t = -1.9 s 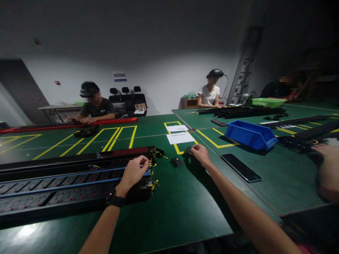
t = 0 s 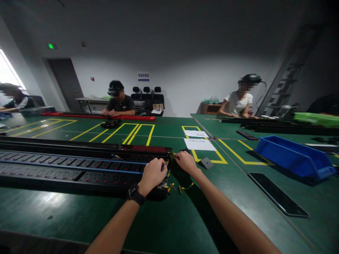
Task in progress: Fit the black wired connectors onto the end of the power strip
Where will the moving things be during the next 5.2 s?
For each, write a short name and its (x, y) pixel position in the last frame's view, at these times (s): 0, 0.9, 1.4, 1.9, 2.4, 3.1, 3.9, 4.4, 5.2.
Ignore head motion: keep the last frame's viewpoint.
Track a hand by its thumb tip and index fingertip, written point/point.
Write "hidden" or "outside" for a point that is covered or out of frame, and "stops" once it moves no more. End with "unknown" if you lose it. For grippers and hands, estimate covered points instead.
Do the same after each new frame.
black plastic end cap: hidden (183, 162) (188, 162) (194, 161) stops
black connector with yellow wire: (173, 156) hidden hidden (185, 151) stops
right hand: (177, 157)/(177, 160) (189, 158)/(186, 156) (184, 156)/(183, 158) (161, 156)/(161, 159) (180, 183)/(176, 180) (173, 187)/(168, 186) (182, 169)/(182, 175) (203, 159)/(205, 164) (201, 163)/(202, 165)

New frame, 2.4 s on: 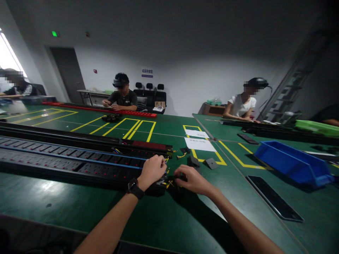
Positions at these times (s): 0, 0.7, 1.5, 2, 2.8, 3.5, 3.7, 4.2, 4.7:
right hand: (178, 180)/(175, 178) (171, 184)/(166, 183) (182, 167)/(181, 173) (202, 158)/(205, 164) (200, 163)/(201, 165) stops

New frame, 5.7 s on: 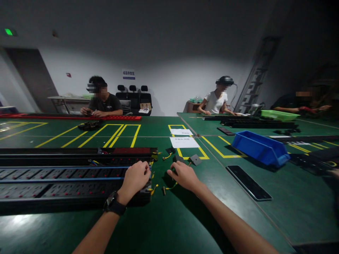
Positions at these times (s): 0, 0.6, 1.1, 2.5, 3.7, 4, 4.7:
left hand: (147, 169)/(147, 172) (147, 169)/(147, 172) (157, 164)/(158, 163) (148, 159)/(148, 159) (149, 159)/(148, 160) stops
right hand: (170, 171)/(173, 171) (173, 174)/(171, 173) (165, 165)/(163, 164) (156, 166)/(152, 160) (156, 165)/(151, 160) (155, 166)/(151, 160) (156, 168)/(150, 159)

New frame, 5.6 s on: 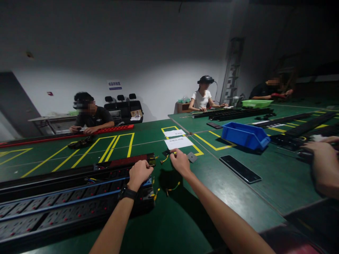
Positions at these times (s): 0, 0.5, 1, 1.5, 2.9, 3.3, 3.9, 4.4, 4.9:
black plastic end cap: (176, 161) (176, 160) (169, 161) (161, 163) (155, 172) stops
right hand: (172, 156)/(170, 154) (175, 157)/(179, 160) unknown

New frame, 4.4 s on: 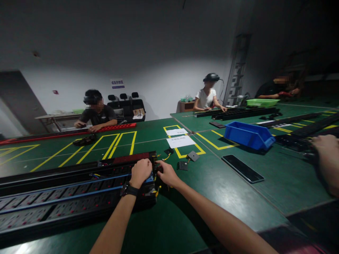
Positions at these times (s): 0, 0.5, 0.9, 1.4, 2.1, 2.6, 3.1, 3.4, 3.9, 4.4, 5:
left hand: (149, 162)/(150, 166) (149, 163)/(151, 168) (149, 164)/(151, 169) (149, 162)/(151, 164) (148, 164)/(151, 163) (148, 164)/(151, 164) (146, 165)/(148, 164) (147, 172)/(148, 174) (152, 174)/(152, 179) (156, 182)/(155, 186) (157, 191)/(157, 193)
right hand: (159, 173)/(154, 163) (159, 175)/(152, 161) (160, 175)/(152, 161) (161, 174)/(153, 162) (161, 174)/(153, 163) (161, 172)/(154, 164) (187, 154)/(184, 152) (187, 158)/(185, 157) (179, 163)/(177, 163) (174, 185)/(169, 185) (176, 187)/(170, 189)

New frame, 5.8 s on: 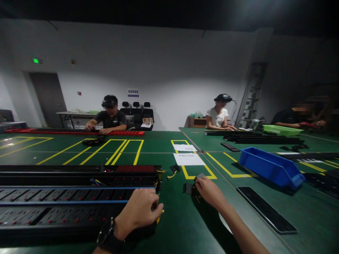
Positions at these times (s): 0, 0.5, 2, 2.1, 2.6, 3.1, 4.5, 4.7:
left hand: (161, 205)/(153, 212) (156, 201)/(149, 210) (158, 205)/(153, 209) (158, 205)/(153, 208) (156, 205)/(152, 209) (162, 211)/(154, 214) stops

